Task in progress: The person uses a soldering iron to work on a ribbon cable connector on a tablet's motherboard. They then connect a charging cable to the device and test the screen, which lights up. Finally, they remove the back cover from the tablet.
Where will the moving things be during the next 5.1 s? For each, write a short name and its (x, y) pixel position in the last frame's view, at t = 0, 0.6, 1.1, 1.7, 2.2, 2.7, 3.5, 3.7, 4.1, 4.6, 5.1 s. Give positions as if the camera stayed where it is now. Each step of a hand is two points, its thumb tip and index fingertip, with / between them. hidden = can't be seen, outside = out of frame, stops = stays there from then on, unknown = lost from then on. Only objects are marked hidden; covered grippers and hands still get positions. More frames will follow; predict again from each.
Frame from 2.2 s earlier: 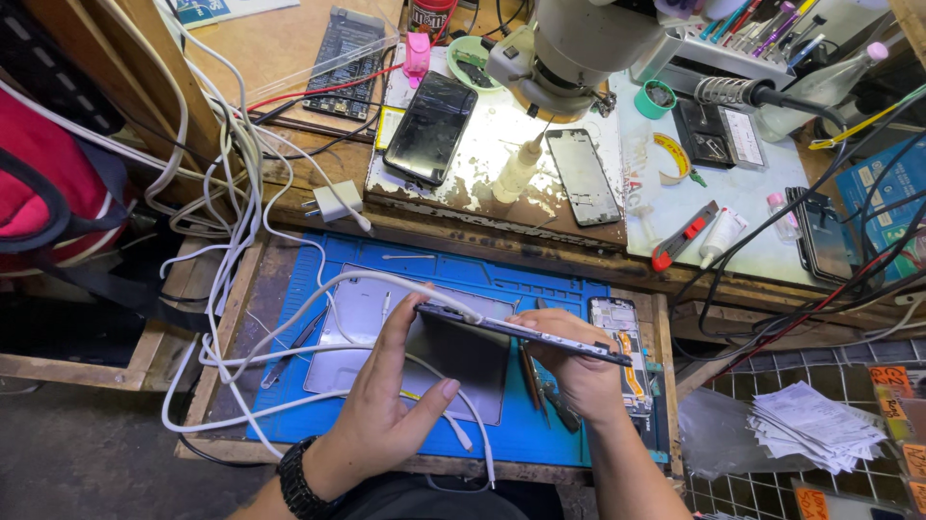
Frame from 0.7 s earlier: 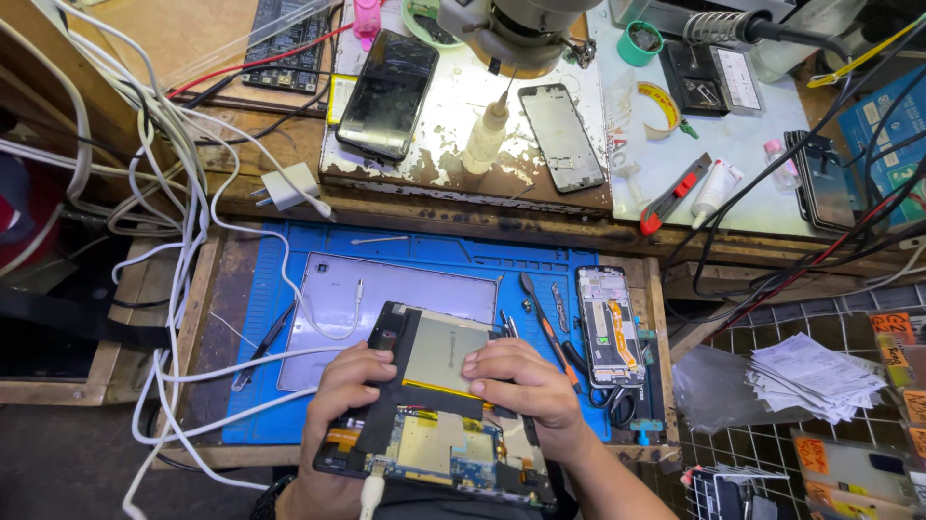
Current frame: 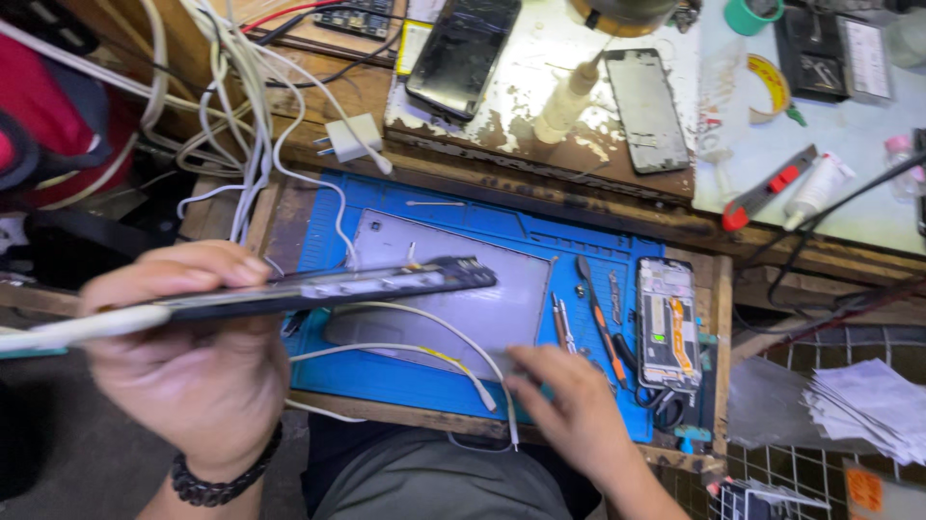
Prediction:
black tablet with exposed internals: (311, 290) (196, 243) (287, 216) (367, 211) (365, 198) (278, 186) (179, 179) (172, 180) (184, 185) (223, 186) (246, 185)
thick white charging cable: (43, 338) hidden hidden (233, 130) (337, 108) hidden hidden hidden hidden hidden hidden
left hand: (284, 303)/(206, 290) (109, 280)/(83, 271) (192, 258)/(209, 252) (341, 219)/(288, 199) (319, 209)/(311, 198) (185, 218)/(186, 197) (89, 209)/(70, 191) (85, 213)/(65, 194) (93, 213)/(91, 195) (143, 207)/(117, 179) (177, 211)/(154, 255)
right hand: (512, 382)/(513, 345) (467, 414)/(464, 377) (463, 423)/(456, 392) (450, 439)/(443, 414) (462, 449)/(469, 412) (489, 422)/(499, 381) (516, 380)/(502, 355) (517, 375)/(508, 353) (518, 378)/(509, 356) (509, 388)/(496, 365) (504, 390)/(492, 369)

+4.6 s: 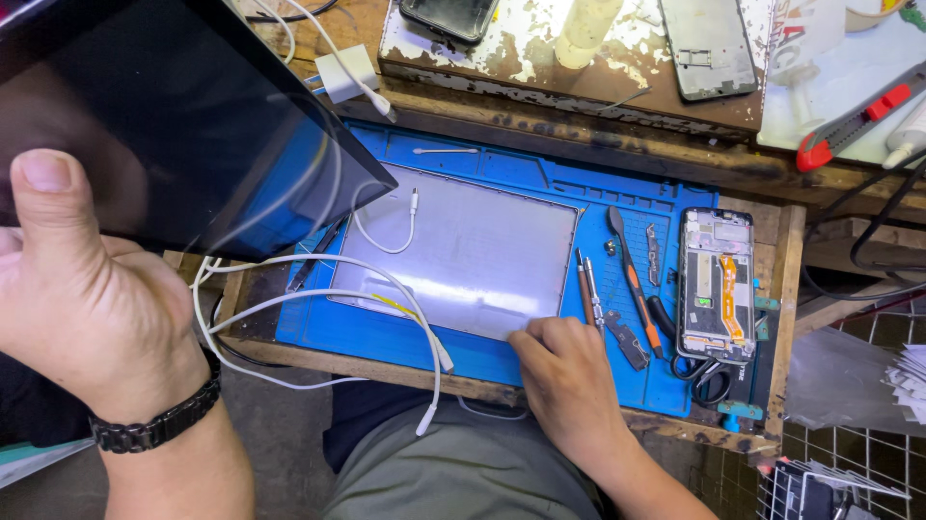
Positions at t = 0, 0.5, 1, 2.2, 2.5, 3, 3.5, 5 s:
black tablet with exposed internals: (162, 130) (196, 128) (313, 168) (501, 264) (513, 254) (467, 244) (463, 228) (462, 200)
thick white charging cable: hidden hidden outside (255, 242) (270, 232) (267, 197) (273, 173) (264, 111)
left hand: (53, 155)/(27, 121) (108, 161)/(96, 213) (264, 162)/(209, 151) (470, 290)/(414, 258) (471, 277)/(422, 245) (458, 260)/(427, 229) (451, 246)/(420, 218) (443, 214)/(419, 180)
right hand: (526, 362)/(511, 337) (521, 364)/(507, 341) (516, 365)/(510, 340) (606, 290)/(662, 266) (614, 282)/(641, 258) (612, 223)/(603, 213) (576, 210)/(589, 209) (567, 158)/(570, 164)

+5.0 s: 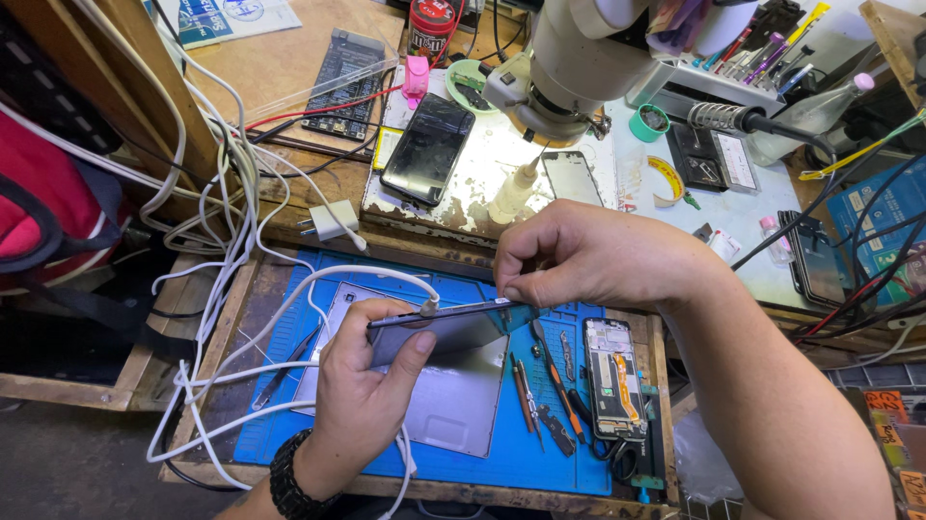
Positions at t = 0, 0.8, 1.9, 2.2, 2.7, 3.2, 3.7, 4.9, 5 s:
black tablet with exposed internals: (446, 326) (449, 328) (461, 335) (458, 335) (456, 332) (457, 332) (455, 333) (465, 332) (464, 332)
thick white charging cable: (318, 274) (317, 280) (314, 291) (313, 291) (315, 287) (315, 286) (314, 287) (311, 300) (311, 299)
left hand: (429, 337)/(412, 314) (387, 331)/(413, 315) (382, 337)/(406, 326) (382, 340)/(406, 325) (383, 333)/(409, 322) (384, 332)/(410, 321) (384, 331)/(410, 323) (388, 344)/(412, 331) (388, 342)/(411, 330)
right hand: (511, 301)/(511, 303) (516, 307)/(514, 304) (549, 304)/(549, 304) (550, 307)/(549, 307) (548, 305)/(547, 305) (549, 301)/(546, 302) (547, 304)/(544, 304) (550, 312)/(550, 311) (550, 311)/(549, 312)

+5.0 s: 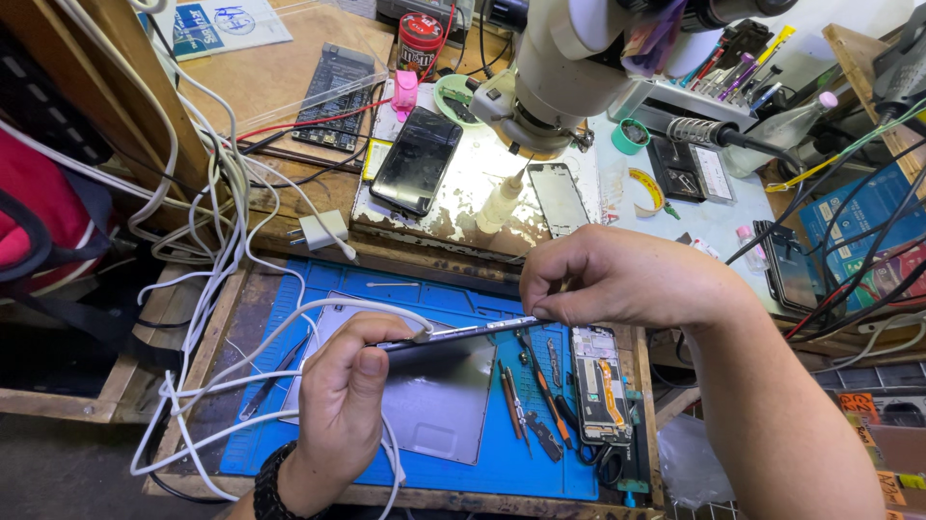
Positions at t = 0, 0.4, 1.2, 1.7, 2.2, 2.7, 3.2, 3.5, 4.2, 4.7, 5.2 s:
thick white charging cable: (304, 309) (307, 302) (312, 288) (308, 297) (307, 292) (306, 292) (305, 291) (307, 288) (412, 309) (383, 298) (382, 292)
left hand: (381, 351)/(403, 339) (378, 345)/(403, 335) (374, 339)/(401, 327) (376, 342)/(399, 332) (373, 336)/(399, 331) (373, 337)/(399, 331) (372, 334)/(398, 332) (374, 332)/(398, 326) (458, 283)/(449, 255) (496, 318)/(472, 314) (510, 324)/(483, 324)

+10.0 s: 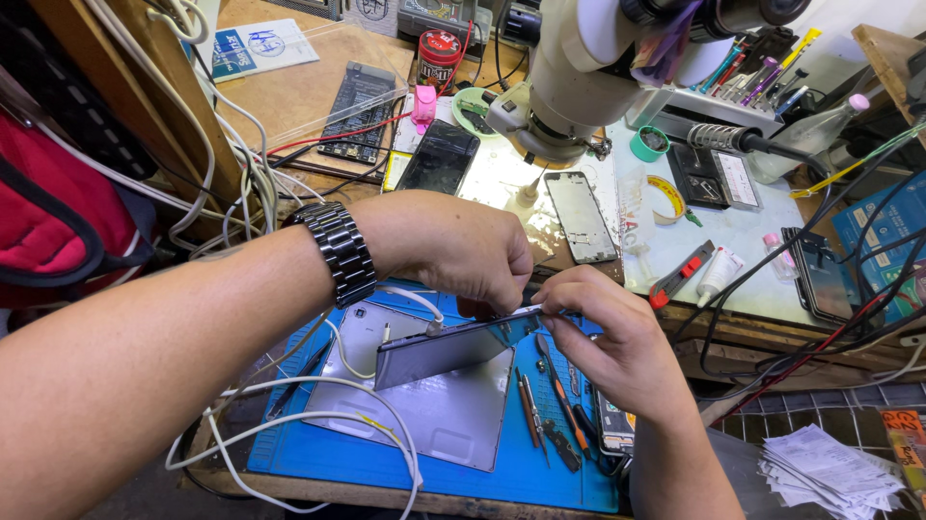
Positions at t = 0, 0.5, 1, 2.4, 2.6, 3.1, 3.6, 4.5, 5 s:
black tablet with exposed internals: (450, 348) (450, 348) (451, 348) (451, 349) (453, 346) (447, 344) (457, 343) (488, 401) (479, 417)
thick white charging cable: (405, 292) (406, 291) (406, 290) (407, 291) (314, 323) (331, 295) (325, 304) (319, 415) (304, 459)
left hand: (515, 318)/(490, 313) (511, 317)/(490, 313) (513, 317)/(491, 313) (522, 313)/(490, 311) (523, 266)/(495, 265) (393, 411)/(368, 371) (443, 347)/(427, 326) (446, 445)/(438, 419) (452, 493)/(441, 456)
right hand: (553, 324)/(550, 309) (553, 324)/(549, 306) (553, 323)/(550, 308) (552, 324)/(551, 307) (554, 322)/(552, 306) (546, 323)/(543, 307) (547, 324)/(546, 310) (565, 407)/(570, 376) outside/(740, 490)

